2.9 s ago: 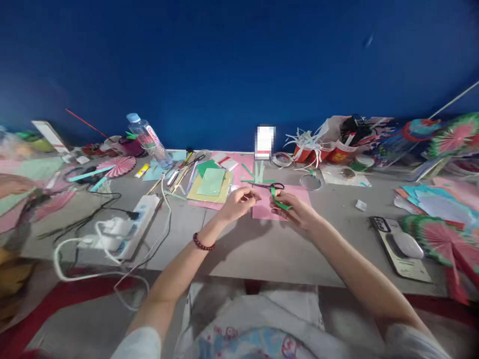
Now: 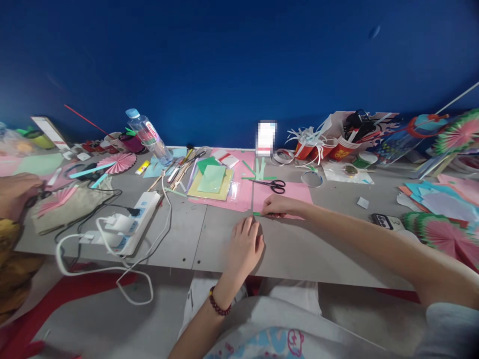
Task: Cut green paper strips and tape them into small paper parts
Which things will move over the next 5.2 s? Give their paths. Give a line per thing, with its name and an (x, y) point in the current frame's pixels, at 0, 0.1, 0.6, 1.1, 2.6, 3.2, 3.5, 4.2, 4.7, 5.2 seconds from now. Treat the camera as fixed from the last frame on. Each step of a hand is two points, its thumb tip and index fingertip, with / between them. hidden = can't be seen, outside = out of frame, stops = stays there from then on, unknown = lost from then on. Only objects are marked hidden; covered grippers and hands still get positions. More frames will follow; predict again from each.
left hand: (258, 236)/(260, 225) (258, 236)/(261, 224) (260, 236)/(262, 221) (260, 236)/(262, 221) (260, 235)/(261, 219) (260, 234)/(260, 218) (261, 233)/(261, 216) stops
right hand: (262, 217)/(271, 215) (262, 218)/(270, 215) (262, 217)/(270, 215) (263, 217)/(269, 215) (263, 216)/(270, 215) (273, 219)/(275, 215) (275, 217)/(279, 214) stops

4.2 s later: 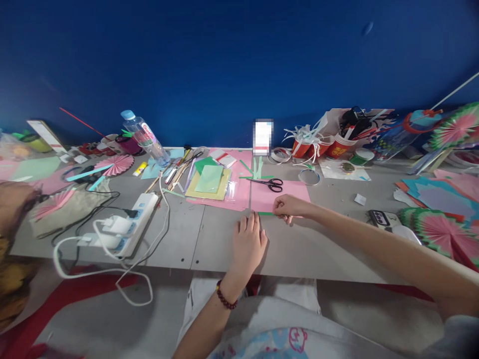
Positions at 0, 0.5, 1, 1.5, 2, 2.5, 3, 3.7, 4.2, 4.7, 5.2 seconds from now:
left hand: (261, 230)/(260, 214) (261, 231)/(260, 215) (263, 230)/(262, 214) (270, 230)/(267, 214) (275, 232)/(272, 215) (275, 232)/(273, 215) (275, 232)/(272, 215) (275, 233)/(272, 214) (275, 231)/(272, 215) (289, 237)/(276, 214) (289, 237)/(276, 214)
right hand: (275, 217)/(276, 214) (276, 217)/(277, 214) (276, 215)/(278, 214) (273, 215)/(277, 213) (276, 217)/(283, 214) (280, 217)/(285, 214) (282, 216)/(284, 210) (281, 216)/(285, 210) (281, 217)/(285, 211) (280, 216)/(286, 211) (289, 216)/(291, 211)

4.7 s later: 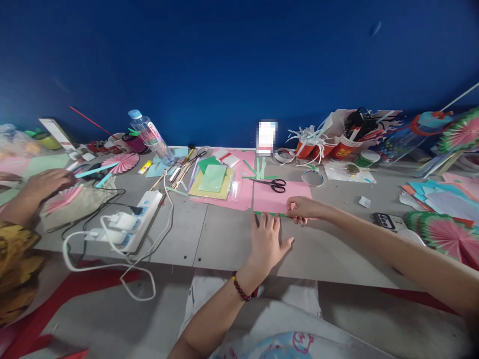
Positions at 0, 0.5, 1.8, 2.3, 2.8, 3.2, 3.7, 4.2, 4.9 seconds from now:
green paper strip: (249, 167) (249, 167) (249, 167) (249, 167) (249, 167) (249, 167) (249, 167) (247, 165) (255, 155)
left hand: (291, 237)/(279, 214) (291, 238)/(278, 214) (292, 238)/(278, 213) (288, 237)/(278, 215) (265, 230)/(265, 213) (260, 229)/(259, 217) (260, 197)/(258, 199) (259, 198)/(259, 196) (259, 196)/(259, 194)
right hand: (282, 217)/(289, 212) (292, 217)/(293, 212) (291, 217)/(293, 211) (292, 219)/(281, 210) (301, 236)/(292, 215) (304, 220)/(296, 212) (266, 171)/(261, 169) (255, 171)/(252, 172) (258, 161)/(256, 163)

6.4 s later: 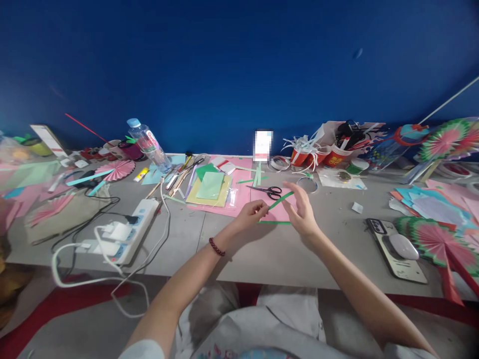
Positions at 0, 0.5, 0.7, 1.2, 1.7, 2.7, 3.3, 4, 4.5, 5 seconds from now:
green paper strip: (278, 201) (285, 214) (282, 215) (290, 225) (293, 224) (294, 224) (280, 213) (270, 210) (271, 219) (262, 215)
thin roll of tape: (307, 184) (307, 184) (307, 184) (307, 184) (307, 184) (307, 184) (307, 184) (307, 184) (307, 185) (268, 197)
left hand: (271, 206)/(264, 216) (271, 215)/(265, 224) (273, 217)/(269, 224) (268, 230)/(268, 226) (264, 233)/(267, 229) (263, 230)/(267, 228) (275, 210)/(277, 204) (267, 203)/(263, 209) (266, 207)/(259, 215) (261, 204)/(254, 211)
right hand: (283, 202)/(281, 187) (294, 202)/(286, 202) (275, 220)/(273, 217) (299, 226)/(305, 231) (309, 226)/(316, 230) (310, 227)/(317, 228) (283, 214)/(285, 219) (285, 197)/(282, 202) (313, 193)/(309, 194) (275, 208)/(274, 209)

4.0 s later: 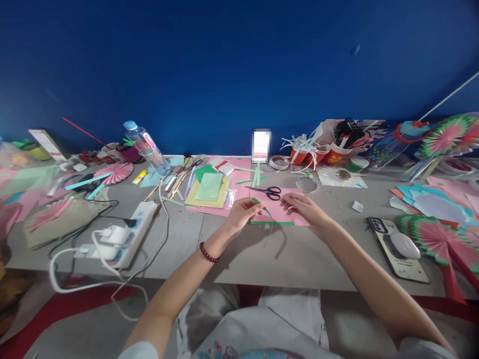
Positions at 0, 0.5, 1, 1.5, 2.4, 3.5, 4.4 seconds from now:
green paper strip: (267, 211) (269, 221) (260, 217) (258, 213) (260, 213) (257, 206) (259, 210)
thin roll of tape: (306, 184) (306, 185) (265, 199) (262, 204) (273, 211) (267, 224) (270, 227)
left hand: (265, 205)/(261, 210) (264, 209)/(258, 216) (258, 205)/(252, 213) (254, 203)/(252, 208) (253, 202)/(251, 205) (255, 202)/(257, 207) (256, 208)/(258, 214)
right hand: (283, 198)/(280, 202) (311, 192)/(308, 194) (272, 209)/(271, 210) (267, 212)/(267, 212) (274, 202)/(276, 208) (260, 208)/(260, 212) (260, 208)/(262, 214)

